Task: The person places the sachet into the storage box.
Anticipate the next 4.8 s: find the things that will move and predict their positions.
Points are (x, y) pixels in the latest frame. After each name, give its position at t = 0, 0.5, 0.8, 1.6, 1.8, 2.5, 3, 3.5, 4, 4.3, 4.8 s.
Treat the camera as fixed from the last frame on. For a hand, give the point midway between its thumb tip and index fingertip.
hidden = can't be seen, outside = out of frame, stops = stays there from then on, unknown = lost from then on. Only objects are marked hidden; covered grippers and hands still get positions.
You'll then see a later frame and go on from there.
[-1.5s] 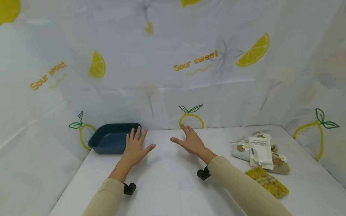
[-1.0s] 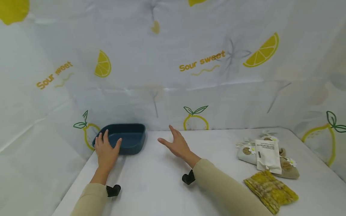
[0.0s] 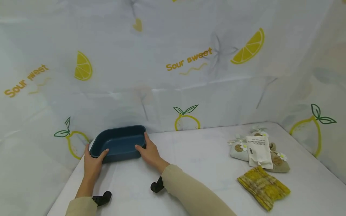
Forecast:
dark blue storage box: (119, 144) (126, 144) (133, 143) (157, 141) (162, 140) (182, 139) (186, 138) stops
left hand: (99, 148) (109, 147) (117, 146) (142, 142) (146, 142) (167, 140) (170, 139) unknown
right hand: (144, 139) (152, 138) (160, 138) (181, 137) (185, 137) (206, 136) (211, 135) (213, 133) (243, 137) (258, 141) (257, 146)

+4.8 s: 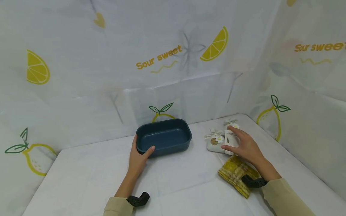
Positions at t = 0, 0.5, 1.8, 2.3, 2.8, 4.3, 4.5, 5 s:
white printed packet: (232, 142) (232, 143) (228, 140) (206, 134) (186, 128) (173, 137) stops
right hand: (230, 138) (231, 141) (226, 135) (205, 134) (186, 127) (175, 130) (179, 130) (197, 138)

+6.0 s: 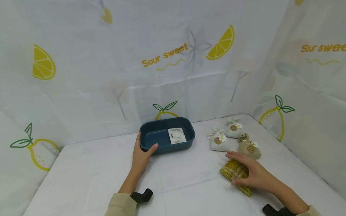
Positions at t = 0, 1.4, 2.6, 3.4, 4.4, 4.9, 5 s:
yellow plaid cloth pouch: (237, 173) (232, 170) (180, 130) (172, 132) (171, 134) (176, 135) (176, 135)
right hand: (233, 169) (227, 165) (179, 127) (172, 130) (172, 130) (190, 122) (195, 124)

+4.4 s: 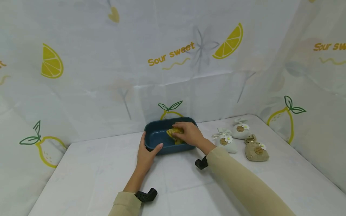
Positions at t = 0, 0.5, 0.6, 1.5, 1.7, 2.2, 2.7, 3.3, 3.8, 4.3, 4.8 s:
white sachet with flower: (225, 143) (225, 143) (225, 143) (225, 143) (225, 143) (223, 142) (224, 142) (223, 143) (223, 142) (210, 135) (185, 129)
right hand: (177, 130) (196, 122) (201, 124) (220, 140) (220, 141) (221, 141) (221, 143) (222, 143) (221, 141) (208, 135) (184, 130)

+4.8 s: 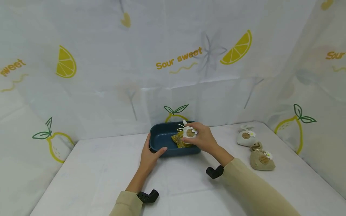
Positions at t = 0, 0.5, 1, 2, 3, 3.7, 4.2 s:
white sachet with flower: (189, 133) (174, 132) (171, 136) (171, 139) stops
right hand: (188, 133) (172, 134) (169, 138) (173, 136) (240, 136) (257, 147) (257, 155)

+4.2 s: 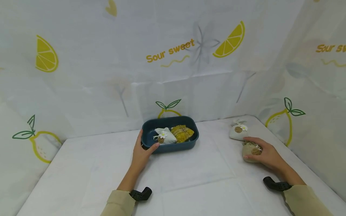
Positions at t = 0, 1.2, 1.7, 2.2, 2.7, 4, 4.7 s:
tan burlap sachet with flower: (252, 152) (251, 150) (243, 146) (220, 137) (195, 126) (175, 128) (178, 128)
right hand: (249, 148) (248, 150) (239, 147) (218, 138) (192, 128) (173, 129) (184, 119)

